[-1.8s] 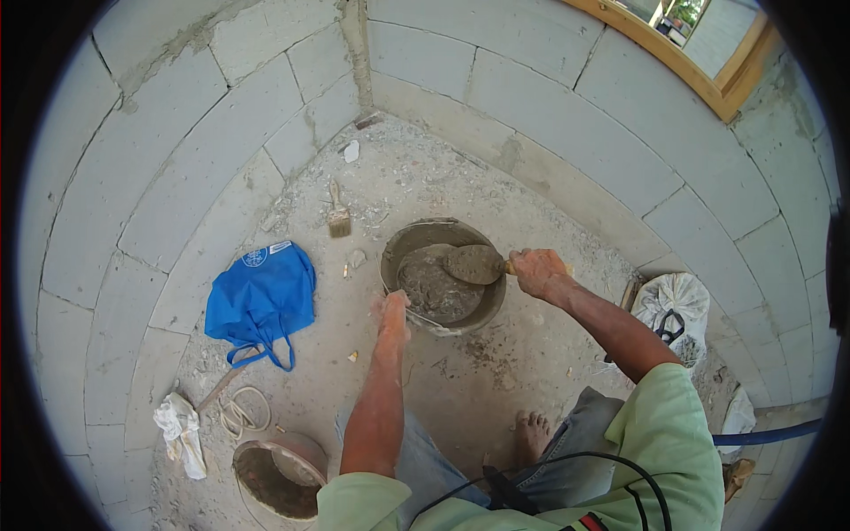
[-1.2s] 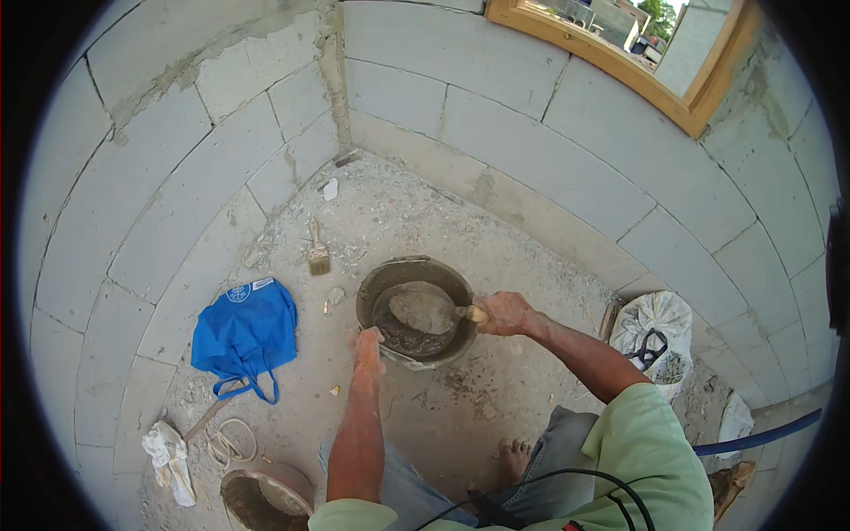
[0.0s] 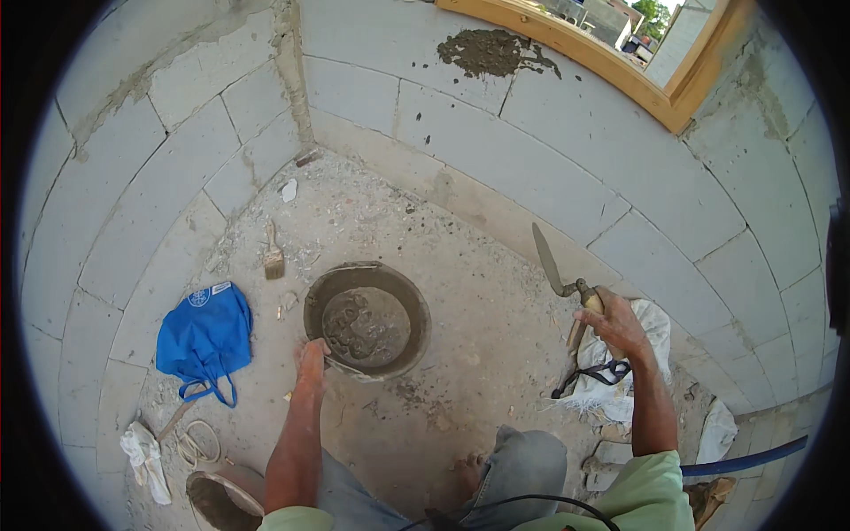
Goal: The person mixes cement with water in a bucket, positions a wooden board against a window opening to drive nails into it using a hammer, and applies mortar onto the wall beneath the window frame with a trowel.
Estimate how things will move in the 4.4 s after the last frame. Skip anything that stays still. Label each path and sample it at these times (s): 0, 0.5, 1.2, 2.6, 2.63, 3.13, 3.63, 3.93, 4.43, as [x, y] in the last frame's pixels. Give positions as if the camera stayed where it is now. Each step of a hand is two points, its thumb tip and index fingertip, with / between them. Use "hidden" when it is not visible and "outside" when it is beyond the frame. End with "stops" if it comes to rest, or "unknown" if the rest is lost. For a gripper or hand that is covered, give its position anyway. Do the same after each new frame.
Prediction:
steel trowel with wooden handle: [566, 288] [408, 312] [386, 281] [405, 330] [405, 329] [435, 275] [636, 257] [516, 330] [421, 331]
left hand: [325, 347]/[314, 340] [344, 350]/[335, 347] [325, 352]/[316, 346] [331, 350]/[324, 342] [332, 350]/[325, 341] [320, 351]/[307, 343] [319, 350]/[308, 344] [336, 355]/[327, 348] [343, 358]/[336, 348]
right hand: [577, 311]/[594, 302] [429, 316]/[423, 301] [435, 293]/[434, 264] [437, 341]/[431, 321] [437, 341]/[432, 320] [490, 286]/[487, 256] [643, 282]/[655, 279] [534, 353]/[545, 328] [446, 332]/[438, 317]

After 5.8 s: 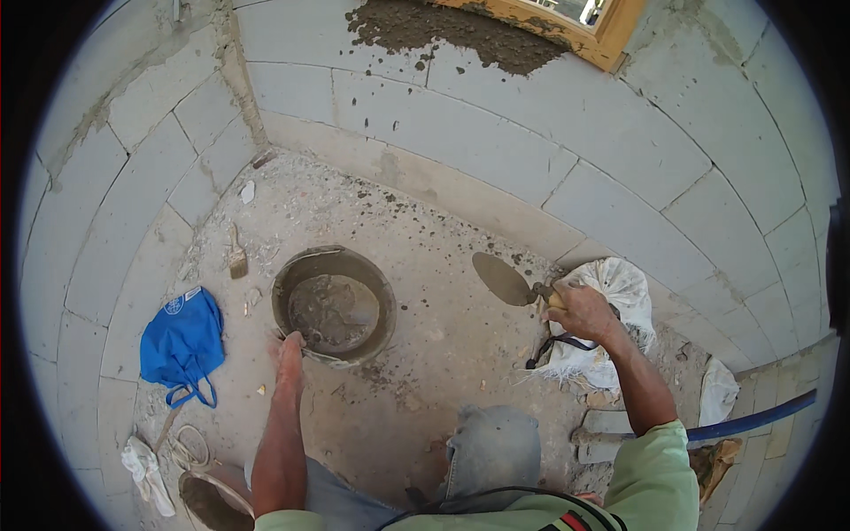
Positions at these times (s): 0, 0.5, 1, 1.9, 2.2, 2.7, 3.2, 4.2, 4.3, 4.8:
steel trowel with wooden handle: [529, 292] [381, 306] [404, 305] [665, 248] [494, 298] [389, 332] [405, 336] [385, 319] [389, 331] [399, 311]
dark bucket of wet mortar: [333, 305] [339, 308] [335, 306] [335, 305] [338, 307] [344, 330] stops
left hand: [299, 342]/[290, 334] [305, 339]/[301, 333] [299, 340]/[290, 330] [297, 338]/[288, 328] [306, 343]/[298, 334] [311, 366]/[300, 352] [296, 366]/[288, 352] [311, 367]/[303, 353] [309, 367]/[301, 353] [299, 365]/[290, 354]
right hand: [547, 314]/[559, 296] [405, 307]/[396, 294] [444, 321]/[439, 295] [677, 271]/[687, 273] [520, 321]/[528, 301] [415, 331]/[407, 316] [449, 336]/[450, 320] [415, 325]/[402, 308] [413, 333]/[401, 317] [448, 310]/[445, 289]

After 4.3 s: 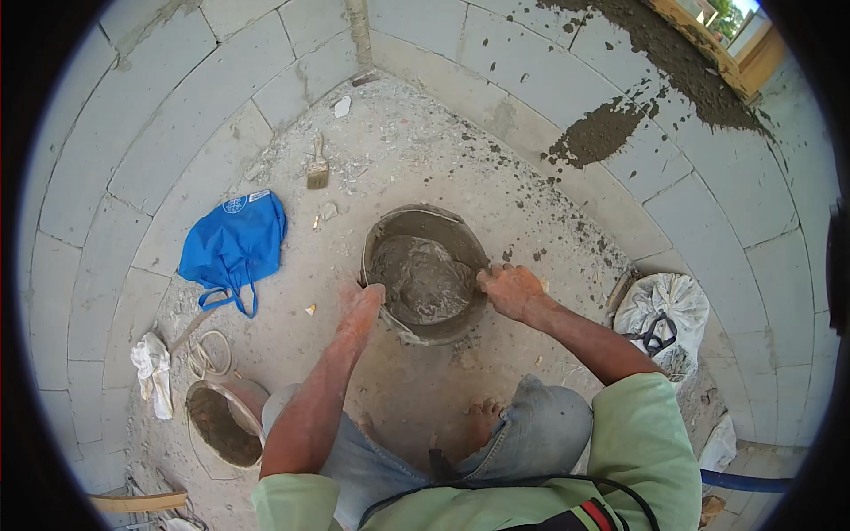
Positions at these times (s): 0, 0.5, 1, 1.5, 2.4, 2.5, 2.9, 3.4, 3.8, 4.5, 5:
steel trowel with wooden handle: [471, 280] [507, 262] [705, 157] [495, 265] [526, 296] [563, 261] [646, 236] [479, 274] [484, 297] [740, 177] [507, 269]
right hand: [496, 289]/[487, 270] [558, 275]/[556, 253] [715, 181]/[727, 192] [518, 279]/[516, 261] [563, 307]/[565, 299] [584, 269]/[590, 271] [659, 263]/[673, 260] [504, 296]/[496, 273] [519, 320]/[518, 298] [745, 207]/[751, 223] [533, 288]/[533, 268]

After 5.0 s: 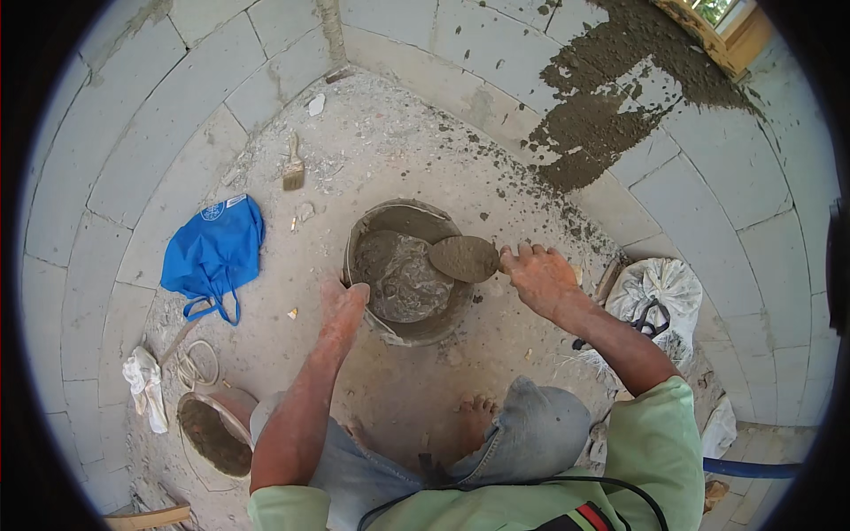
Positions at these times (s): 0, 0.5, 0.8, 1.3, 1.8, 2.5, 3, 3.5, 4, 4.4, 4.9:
steel trowel with wooden handle: [489, 262] [460, 280] [468, 267] [593, 153] [478, 253] [456, 280] [643, 118] [474, 260] [440, 292] [455, 264] [589, 121]
dark bucket of wet mortar: [409, 271] [405, 270] [397, 270] [391, 271] [398, 271] [397, 271] [396, 269] [400, 272] [401, 273] [379, 283] [361, 285]
left hand: [362, 292]/[354, 281] [358, 292]/[350, 279] [346, 291]/[338, 280] [342, 300]/[333, 288] [353, 298]/[344, 285] [346, 296]/[339, 285] [346, 298]/[339, 283] [357, 296]/[351, 289] [355, 301]/[350, 296] [325, 320]/[317, 304] [316, 325]/[306, 309]
right hand: [517, 281]/[516, 260] [499, 302]/[498, 281] [510, 287]/[511, 264] [603, 174]/[616, 179] [516, 272]/[510, 244] [496, 304]/[488, 275] [652, 142]/[664, 157] [509, 279]/[501, 249] [477, 313]/[475, 290] [500, 284]/[494, 255] [603, 147]/[615, 142]

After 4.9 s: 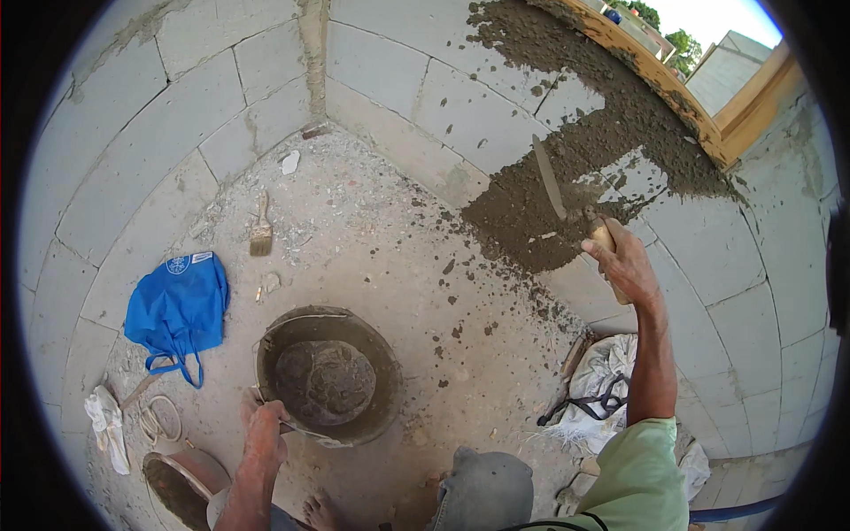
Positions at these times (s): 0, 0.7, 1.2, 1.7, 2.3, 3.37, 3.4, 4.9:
steel trowel with wooden handle: [570, 216] [443, 344] [436, 345] [375, 355] [382, 355] [399, 341] [408, 333] [384, 352]
dark bucket of wet mortar: [328, 376] [339, 335] [322, 338] stops
left hand: [284, 413]/[273, 395] [301, 366]/[291, 353] [288, 358]/[279, 348] [290, 357]/[282, 352] [276, 361]/[269, 354] [268, 357]/[264, 350] [268, 356]/[263, 349] [275, 352]/[271, 346]
right hand: [581, 247]/[593, 237] [463, 384]/[476, 356] [466, 367]/[467, 345] [411, 368]/[407, 351] [419, 383]/[420, 360] [450, 362]/[466, 342] [460, 347]/[476, 334] [419, 380]/[420, 359]

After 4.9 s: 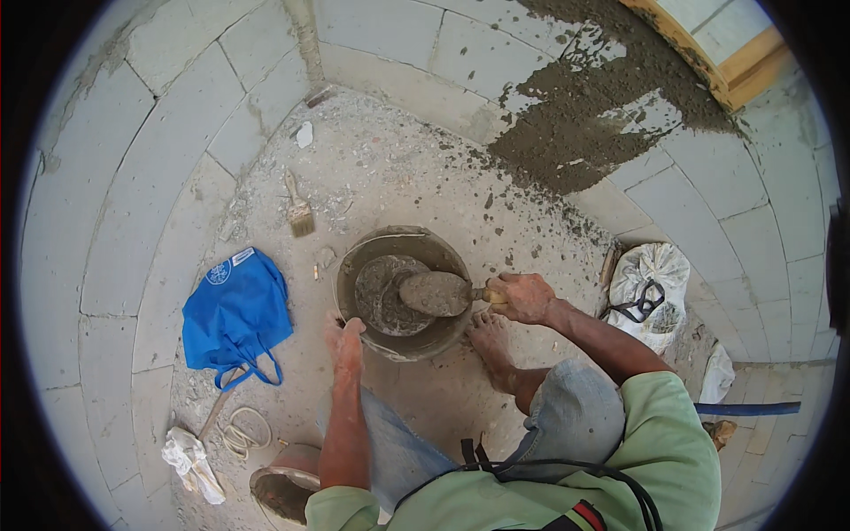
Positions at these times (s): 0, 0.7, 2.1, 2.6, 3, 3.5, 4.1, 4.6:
steel trowel with wooden handle: [460, 295] [696, 150] [558, 152] [532, 22] [580, 43] [574, 43] [597, 104] [645, 74]
left hand: [357, 324]/[351, 319] [340, 319]/[335, 315] [351, 314]/[344, 309] [345, 316]/[337, 308] [345, 316]/[338, 304] [342, 314]/[336, 309] [341, 314]/[335, 307] [337, 313]/[332, 300]
right hand: [497, 312]/[493, 293] [715, 175]/[724, 191] [573, 179]/[590, 183] [541, 46]/[562, 58] [593, 54]/[597, 79] [591, 70]/[608, 88] [603, 132]/[625, 135] [641, 114]/[663, 115]

